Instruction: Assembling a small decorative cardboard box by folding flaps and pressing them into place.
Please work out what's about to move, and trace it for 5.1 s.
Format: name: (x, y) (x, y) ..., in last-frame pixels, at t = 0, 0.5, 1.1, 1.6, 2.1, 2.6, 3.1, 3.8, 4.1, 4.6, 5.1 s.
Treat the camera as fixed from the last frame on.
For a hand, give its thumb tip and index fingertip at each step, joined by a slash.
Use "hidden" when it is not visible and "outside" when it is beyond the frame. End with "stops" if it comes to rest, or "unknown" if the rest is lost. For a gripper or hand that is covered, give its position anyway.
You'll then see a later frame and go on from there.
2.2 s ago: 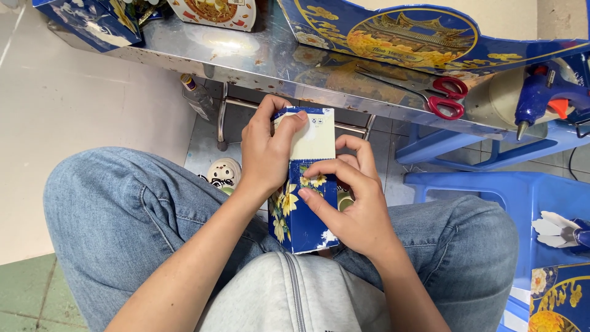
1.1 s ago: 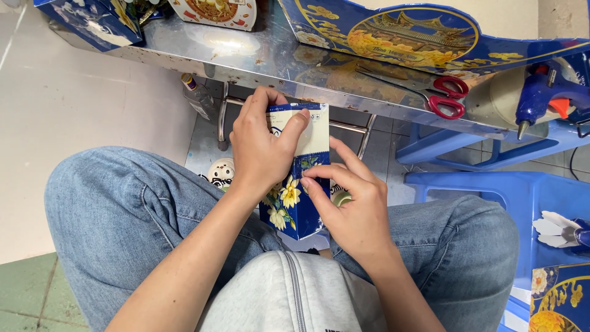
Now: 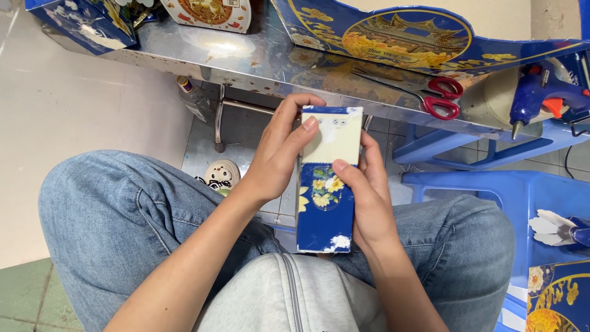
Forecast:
blue and cream floral Lotus box: (328, 178) (346, 167) (346, 167) (351, 163) (357, 154) (361, 154) (362, 150) (364, 151) (367, 141) (361, 153) (358, 145)
left hand: (315, 118)/(324, 101) (342, 137)/(328, 93) (335, 140)/(327, 94) (317, 135)/(311, 109) (313, 149)/(298, 122) (318, 150)/(296, 121) (313, 149)/(298, 137) (325, 152)/(301, 123) (315, 147)/(292, 133) (323, 143)/(296, 118) (308, 149)/(286, 139)
right hand: (337, 164)/(348, 132) (368, 146)/(371, 127) (371, 145)/(369, 127) (376, 140)/(372, 129) (336, 153)/(390, 125) (347, 152)/(399, 127) (337, 154)/(392, 128) (350, 150)/(399, 131) (328, 156)/(387, 142) (355, 150)/(402, 132) (331, 159)/(381, 141)

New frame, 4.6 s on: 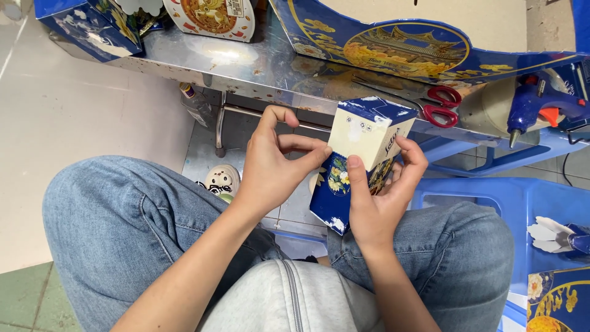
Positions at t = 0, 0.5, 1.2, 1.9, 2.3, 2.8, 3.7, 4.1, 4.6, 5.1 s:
blue and cream floral Lotus box: (362, 160) (360, 153) (334, 182) (312, 171) (315, 170) (316, 160) (316, 161) (326, 154) (327, 146) (327, 143)
left hand: (325, 151)/(298, 125) (309, 156)/(289, 146) (327, 142)/(285, 108) (331, 151)/(295, 106) (335, 161)/(300, 108) (337, 157)/(298, 110) (336, 162)/(305, 110) (339, 166)/(314, 114) (340, 167)/(320, 119) (333, 169)/(322, 116)
right hand: (356, 157)/(402, 140) (333, 166)/(382, 149) (369, 152)/(337, 137) (348, 166)/(368, 163) (348, 169)/(379, 187) (344, 168)/(371, 176) (343, 172)/(378, 192) (343, 171)/(381, 191) (342, 166)/(355, 167) (340, 170)/(358, 172)

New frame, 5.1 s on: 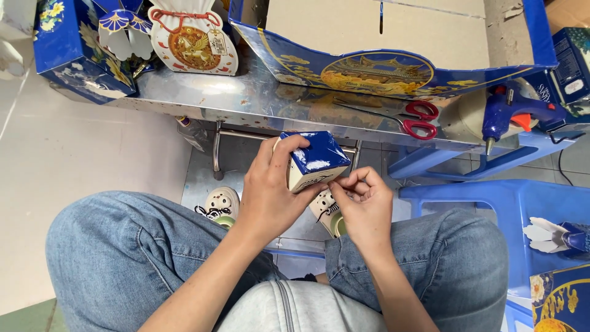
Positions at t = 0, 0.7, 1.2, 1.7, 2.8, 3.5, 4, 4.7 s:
blue and cream floral Lotus box: (314, 162) (308, 174) (308, 167) (314, 165) (300, 177) (302, 183) (278, 160) (289, 176)
left hand: (322, 186)/(305, 138) (328, 177)/(288, 138) (328, 175)/(284, 137) (331, 183)/(304, 152) (320, 174)/(273, 138) (323, 176)/(275, 131) (299, 149)/(247, 122) (307, 163)/(260, 123)
right hand: (330, 186)/(347, 187) (338, 187)/(358, 199) (335, 174)/(350, 176) (339, 186)/(354, 197) (350, 179)/(365, 174) (334, 177)/(348, 186) (328, 189)/(333, 209) (351, 177)/(360, 194)

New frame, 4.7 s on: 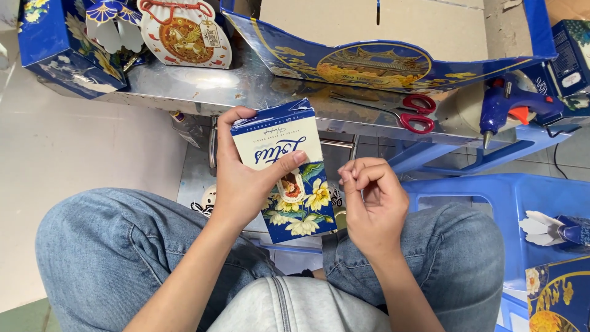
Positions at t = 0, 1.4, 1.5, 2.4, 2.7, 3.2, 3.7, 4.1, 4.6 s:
left hand: (303, 158)/(254, 117) (312, 168)/(274, 133) (311, 166)/(271, 132) (313, 168)/(276, 135) (307, 163)/(267, 131) (312, 164)/(265, 127) (313, 166)/(264, 127) (305, 158)/(253, 129) (311, 163)/(260, 130)
right hand: (348, 173)/(357, 190) (327, 190)/(338, 196) (327, 189)/(337, 196) (329, 189)/(331, 197) (326, 183)/(335, 182) (324, 183)/(336, 186) (327, 183)/(335, 199) stops

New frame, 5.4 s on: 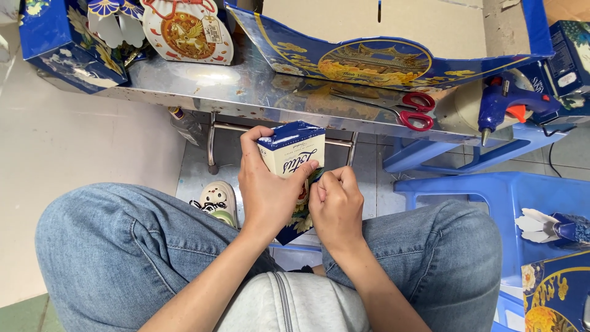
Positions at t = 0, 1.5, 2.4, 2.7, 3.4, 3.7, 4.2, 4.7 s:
blue and cream floral Lotus box: (292, 177) (302, 184) (303, 189) (315, 204) (312, 198) (312, 198) (313, 198) (313, 185)
left hand: (315, 163)/(267, 129) (323, 180)/(293, 127) (316, 159)/(284, 131) (317, 161)/(307, 152) (293, 158)/(297, 154) (293, 158)/(295, 152) (294, 158)/(297, 154) (311, 149)/(280, 128)
right hand: (325, 184)/(328, 204) (335, 182)/(353, 183) (355, 162)/(384, 173) (365, 158)/(389, 170) (356, 159)/(375, 177) (356, 160)/(371, 171) (363, 163)/(367, 155) (342, 162)/(333, 139)

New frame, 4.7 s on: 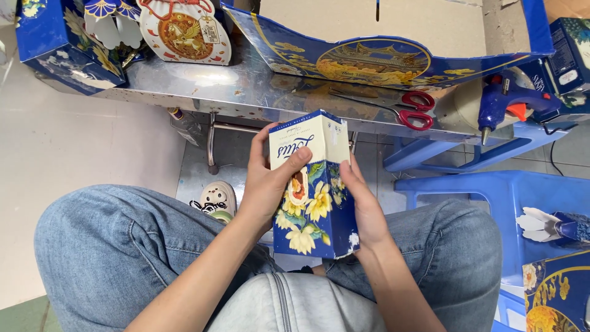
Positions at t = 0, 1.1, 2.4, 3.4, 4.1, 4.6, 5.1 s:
blue and cream floral Lotus box: (313, 184) (324, 159) (323, 158) (325, 159) stops
left hand: (311, 148)/(280, 127) (342, 215)/(304, 111) (340, 207)/(303, 112) (336, 203)/(307, 116) (329, 195)/(307, 119) (330, 201)/(306, 116) (329, 204)/(306, 117)
right hand: (342, 161)/(333, 138) (339, 179)/(366, 133) (340, 172)/(343, 162) (343, 171)/(343, 168) (372, 168)/(355, 174) (337, 172)/(340, 165) (341, 169)/(342, 165)

